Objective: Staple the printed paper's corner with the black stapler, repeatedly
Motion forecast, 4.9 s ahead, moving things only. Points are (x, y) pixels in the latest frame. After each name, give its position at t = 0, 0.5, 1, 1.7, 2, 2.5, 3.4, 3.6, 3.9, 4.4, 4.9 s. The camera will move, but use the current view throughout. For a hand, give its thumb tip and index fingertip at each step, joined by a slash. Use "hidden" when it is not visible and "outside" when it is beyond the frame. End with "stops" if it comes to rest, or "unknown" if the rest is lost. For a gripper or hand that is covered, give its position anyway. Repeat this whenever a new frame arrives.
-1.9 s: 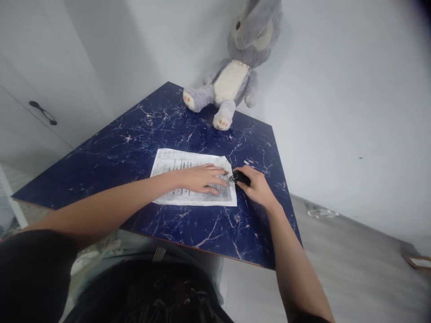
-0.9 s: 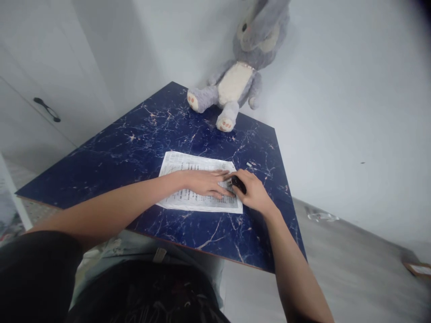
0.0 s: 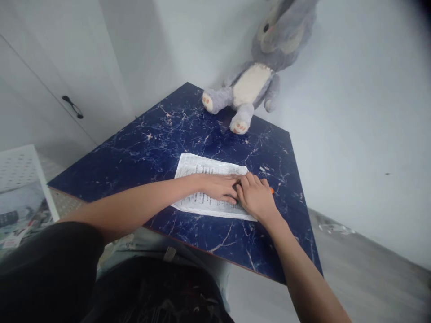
black stapler: (238, 186) (242, 186) (260, 187) (264, 175) (266, 173) (264, 174) (264, 172) (265, 174) stops
left hand: (236, 206)/(238, 206) (235, 205)/(237, 202) (234, 201)/(247, 198) (231, 198)/(239, 197) (231, 196)/(235, 196) (232, 196)/(235, 194) (226, 176)/(232, 165) (226, 176)/(232, 168) (228, 175)/(233, 168) (231, 178)/(236, 172) (232, 180)/(234, 173)
right hand: (239, 185)/(241, 185) (239, 184)/(242, 184) (258, 192)/(256, 186) (263, 178)/(265, 171) (264, 177)/(274, 173) (263, 177)/(267, 170) (266, 174)/(275, 174) (260, 179)/(268, 167) (261, 176)/(266, 163) (281, 179)/(274, 170) (283, 180)/(277, 167)

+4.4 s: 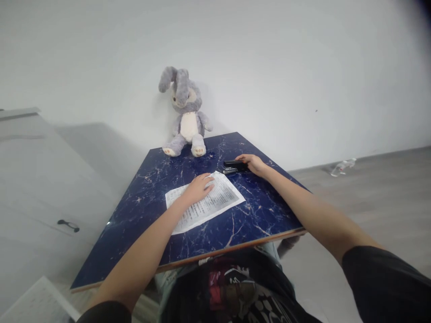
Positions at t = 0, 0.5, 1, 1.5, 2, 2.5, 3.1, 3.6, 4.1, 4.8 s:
black stapler: (235, 167) (235, 167) (233, 166) (249, 146) (223, 186) (223, 186) (223, 186) (223, 186) (222, 185) (221, 183)
printed paper: (203, 202) (202, 201) (215, 212) stops
small strip of staples: hidden hidden hidden hidden hidden (231, 169) (218, 172) (196, 168) (176, 178) (175, 180)
left hand: (213, 186)/(214, 180) (214, 186)/(213, 181) (227, 202)/(231, 193) (220, 188)/(226, 185) (202, 177)/(206, 177) (205, 180)/(212, 181) (218, 181)/(221, 174) (193, 171)/(195, 171) (172, 180)/(178, 177) (203, 175)/(208, 177)
right hand: (243, 163)/(236, 161) (244, 163)/(236, 157) (236, 168)/(234, 164) (245, 149)/(249, 146) (222, 175)/(224, 176) (232, 171)/(228, 170) (218, 175)/(218, 167) (220, 172)/(221, 173) (222, 185)/(218, 178) (225, 184)/(221, 182)

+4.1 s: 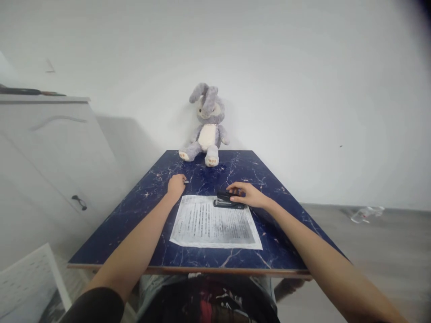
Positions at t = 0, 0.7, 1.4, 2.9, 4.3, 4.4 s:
black stapler: (230, 199) (228, 198) (224, 196) (221, 196) (225, 198) (225, 198)
left hand: (182, 183)/(187, 181) (212, 185)/(217, 188) (207, 176)/(215, 186) (215, 182)/(216, 184) (219, 186)/(218, 185) (203, 176)/(208, 178)
right hand: (230, 200)/(227, 191) (233, 200)/(229, 196) (227, 204)/(224, 197) (226, 202)/(224, 196) (225, 188)/(223, 189) (229, 185)/(227, 185)

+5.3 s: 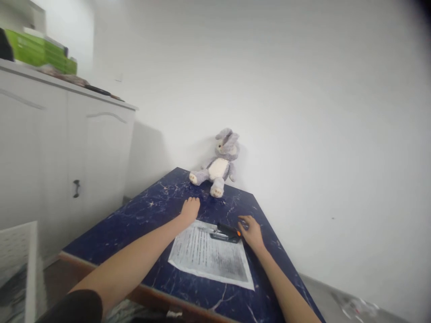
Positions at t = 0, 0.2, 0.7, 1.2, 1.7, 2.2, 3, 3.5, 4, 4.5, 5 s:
black stapler: (226, 233) (226, 232) (226, 232) (226, 231) (226, 231) (226, 230) (227, 231) (226, 228) (219, 249) (267, 249) (240, 230)
printed paper: (212, 254) (212, 254) (212, 254) (212, 254) (212, 254) (212, 254) (212, 254) (212, 254) (213, 254) (260, 251) (236, 238)
left hand: (194, 208)/(199, 203) (203, 207)/(209, 205) (215, 214)/(219, 212) (216, 220)/(222, 213) (215, 231)/(219, 227) (215, 230)/(219, 229) (212, 229)/(213, 230) (217, 229)/(221, 222) (212, 202)/(209, 208) (208, 199)/(206, 206) (206, 196)/(205, 203)
right hand: (240, 222)/(237, 219) (225, 236)/(222, 223) (227, 236)/(224, 224) (228, 237)/(224, 224) (228, 236)/(225, 226) (229, 236)/(226, 226) (229, 235)/(228, 229) (226, 234)/(227, 226) (220, 254)/(218, 245) (270, 253)/(268, 250) (238, 229)/(238, 230)

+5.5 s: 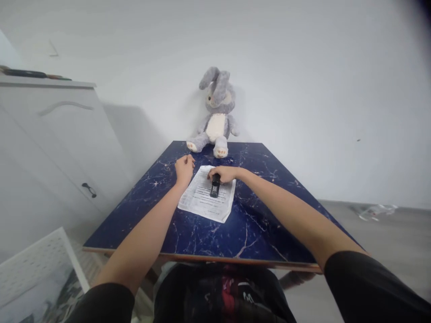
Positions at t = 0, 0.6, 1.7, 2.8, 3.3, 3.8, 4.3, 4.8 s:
black stapler: (215, 185) (247, 183) (261, 182) (265, 183) (245, 177) (238, 191) (234, 192) (231, 180)
printed paper: (208, 194) (223, 211) (224, 203) (224, 203) (226, 209) stops
left hand: (190, 155)/(196, 162) (221, 188)/(221, 187) (220, 177)/(219, 178) (218, 180)/(218, 179) (222, 170)/(223, 176) (223, 166)/(225, 176) (219, 164)/(223, 177) (211, 164)/(219, 171)
right hand: (224, 182)/(213, 183) (247, 193)/(244, 186) (259, 191)/(255, 184) (264, 191)/(258, 183) (243, 182)/(245, 179) (254, 196)/(241, 189) (248, 196)/(237, 190) (241, 183)/(232, 179)

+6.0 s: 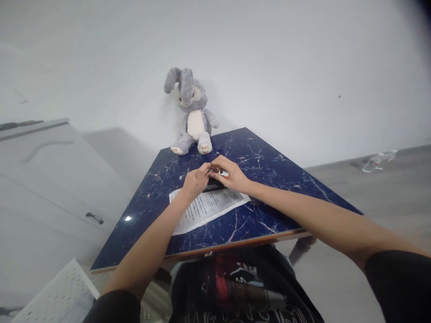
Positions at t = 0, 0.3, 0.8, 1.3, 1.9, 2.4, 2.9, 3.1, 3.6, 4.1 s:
black stapler: (215, 184) (215, 184) (215, 184) (214, 182) (223, 175) stops
left hand: (211, 173)/(208, 165) (210, 171)/(206, 163) (190, 177)/(187, 178) (203, 182)/(212, 178) (192, 173)/(189, 170) (189, 178)/(191, 175) (201, 170)/(200, 172) (205, 170)/(202, 172) (207, 179)/(209, 176) (208, 182)/(210, 180)
right hand: (213, 174)/(209, 169) (216, 166)/(217, 166) (231, 158)/(236, 159) (217, 189)/(211, 178) (227, 176)/(224, 170) (226, 178)/(222, 173) stops

